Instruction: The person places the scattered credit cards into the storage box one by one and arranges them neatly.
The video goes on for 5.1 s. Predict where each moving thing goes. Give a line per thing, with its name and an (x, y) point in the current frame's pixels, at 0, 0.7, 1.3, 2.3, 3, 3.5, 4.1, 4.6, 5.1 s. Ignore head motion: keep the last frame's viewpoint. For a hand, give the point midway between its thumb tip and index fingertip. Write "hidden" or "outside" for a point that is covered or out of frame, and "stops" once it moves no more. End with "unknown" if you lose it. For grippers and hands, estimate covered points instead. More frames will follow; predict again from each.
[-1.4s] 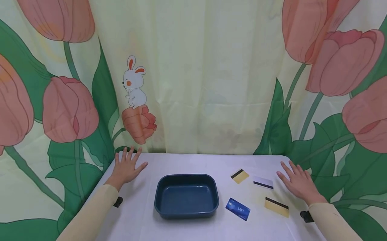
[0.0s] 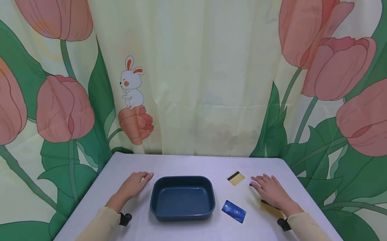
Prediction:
blue VIP card: (234, 211) (234, 211) (234, 211) (232, 211) (231, 211) (232, 204) (232, 186) (222, 181) (210, 185)
left hand: (153, 176) (155, 179) (156, 190) stops
right hand: (254, 183) (247, 194) (238, 209) (234, 214) (234, 214) (234, 208) (234, 188) (225, 187) (213, 190)

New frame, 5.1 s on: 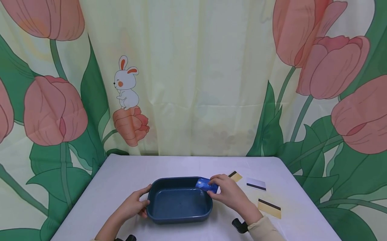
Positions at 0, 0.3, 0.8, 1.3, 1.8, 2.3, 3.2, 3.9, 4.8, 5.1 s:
blue VIP card: (207, 185) (201, 187) (195, 190) (190, 194) (185, 198) (183, 199) (175, 195) (168, 194) stops
right hand: (210, 191) (204, 192) (198, 195) (193, 199) (189, 201) (188, 202) (180, 198) (174, 198) stops

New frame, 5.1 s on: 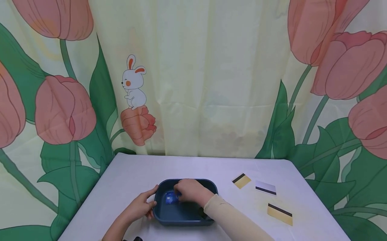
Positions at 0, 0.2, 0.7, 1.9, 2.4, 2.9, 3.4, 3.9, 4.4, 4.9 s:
right hand: (179, 199) (180, 197) (185, 196) (204, 188) (213, 186) (223, 187) (236, 191) (256, 199) (270, 209) (271, 212)

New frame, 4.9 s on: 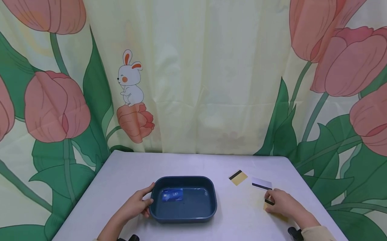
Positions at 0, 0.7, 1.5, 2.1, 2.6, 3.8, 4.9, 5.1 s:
gold card with black stripe: (274, 208) (271, 207) (269, 204) (256, 192) (237, 181) (198, 187) (182, 207) (180, 210)
right hand: (267, 207) (267, 208) (265, 200) (254, 194) (238, 188) (200, 193) (186, 211) (184, 214)

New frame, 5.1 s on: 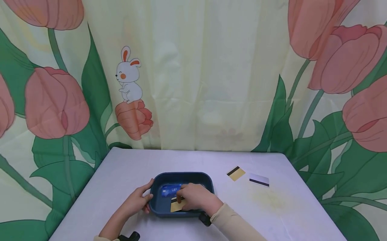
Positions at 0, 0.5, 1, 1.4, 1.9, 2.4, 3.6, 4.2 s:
gold card with black stripe: (180, 204) (176, 206) (170, 207) stops
right hand: (183, 209) (179, 210) (173, 211) (170, 210) (170, 210) (169, 206) (198, 174) (219, 172)

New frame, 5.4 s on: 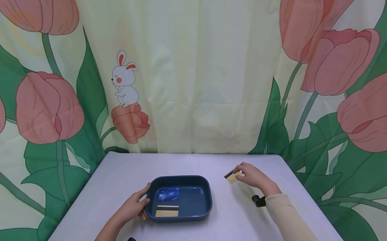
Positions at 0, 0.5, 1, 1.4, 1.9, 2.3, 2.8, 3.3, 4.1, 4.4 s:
right hand: (237, 178) (244, 178) (250, 183) (252, 185) (257, 187) (258, 188) (259, 186) (260, 186) (260, 187) (261, 189)

